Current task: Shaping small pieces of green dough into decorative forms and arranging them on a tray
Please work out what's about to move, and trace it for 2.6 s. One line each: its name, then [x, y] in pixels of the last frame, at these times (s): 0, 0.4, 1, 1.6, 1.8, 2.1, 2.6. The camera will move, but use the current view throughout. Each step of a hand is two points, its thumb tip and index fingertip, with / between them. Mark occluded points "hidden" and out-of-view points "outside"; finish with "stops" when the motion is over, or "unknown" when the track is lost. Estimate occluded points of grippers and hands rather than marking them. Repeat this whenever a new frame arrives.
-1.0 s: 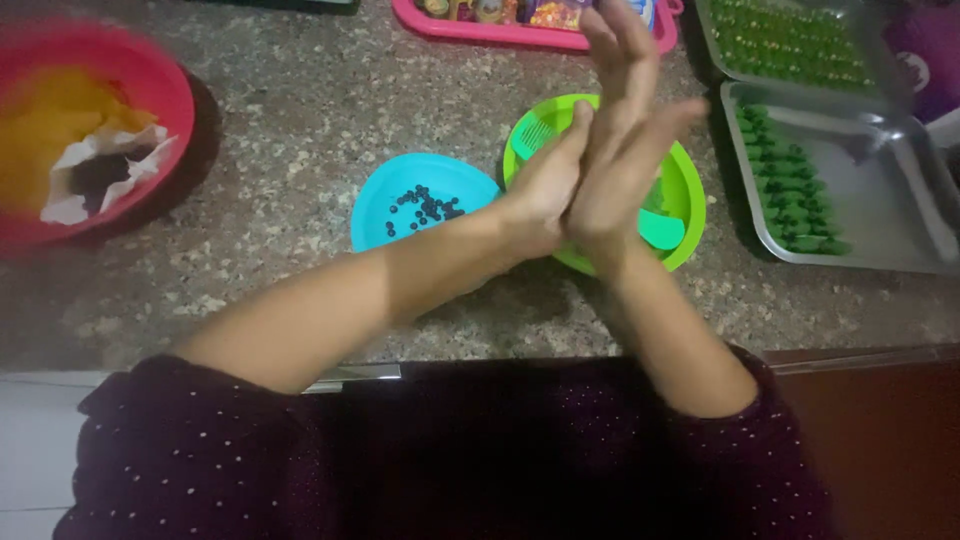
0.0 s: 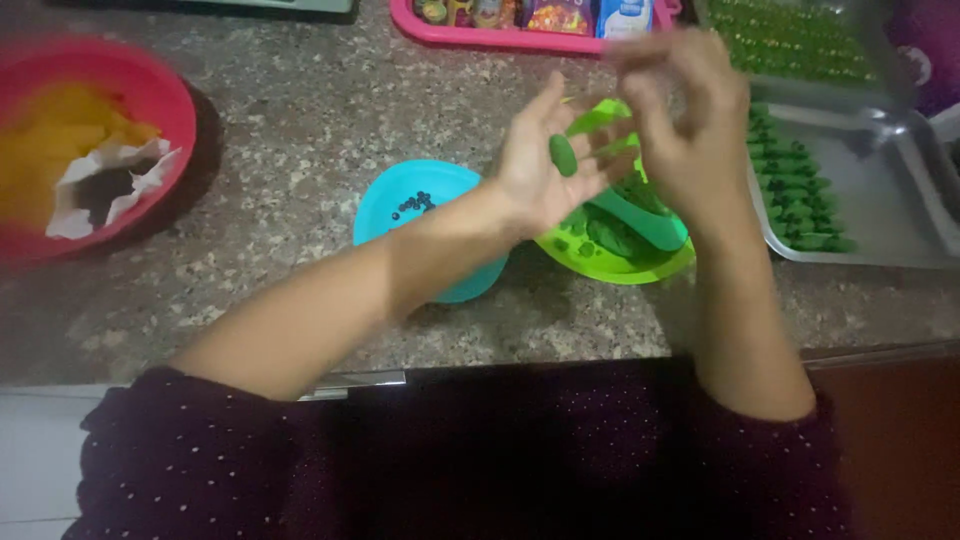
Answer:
small green dough piece: [562, 154] [570, 130] [599, 115] [582, 114] [642, 80] [644, 85] [612, 114]
green plastic comb: [618, 202] [618, 202] [618, 202] [567, 153] [616, 120] [606, 132] [603, 132]
left hand: [561, 76]/[605, 93] [546, 52]/[604, 72] [511, 31]/[538, 9] [548, 62]/[539, 27] [578, 79]/[556, 53] [573, 90]/[590, 88] [591, 113]/[597, 115]
right hand: [627, 71]/[608, 61] [562, 148]/[557, 103] [594, 133]/[595, 111] [581, 128]/[583, 111] [633, 95]/[633, 75] [639, 98]/[628, 76] [628, 111]/[620, 107]

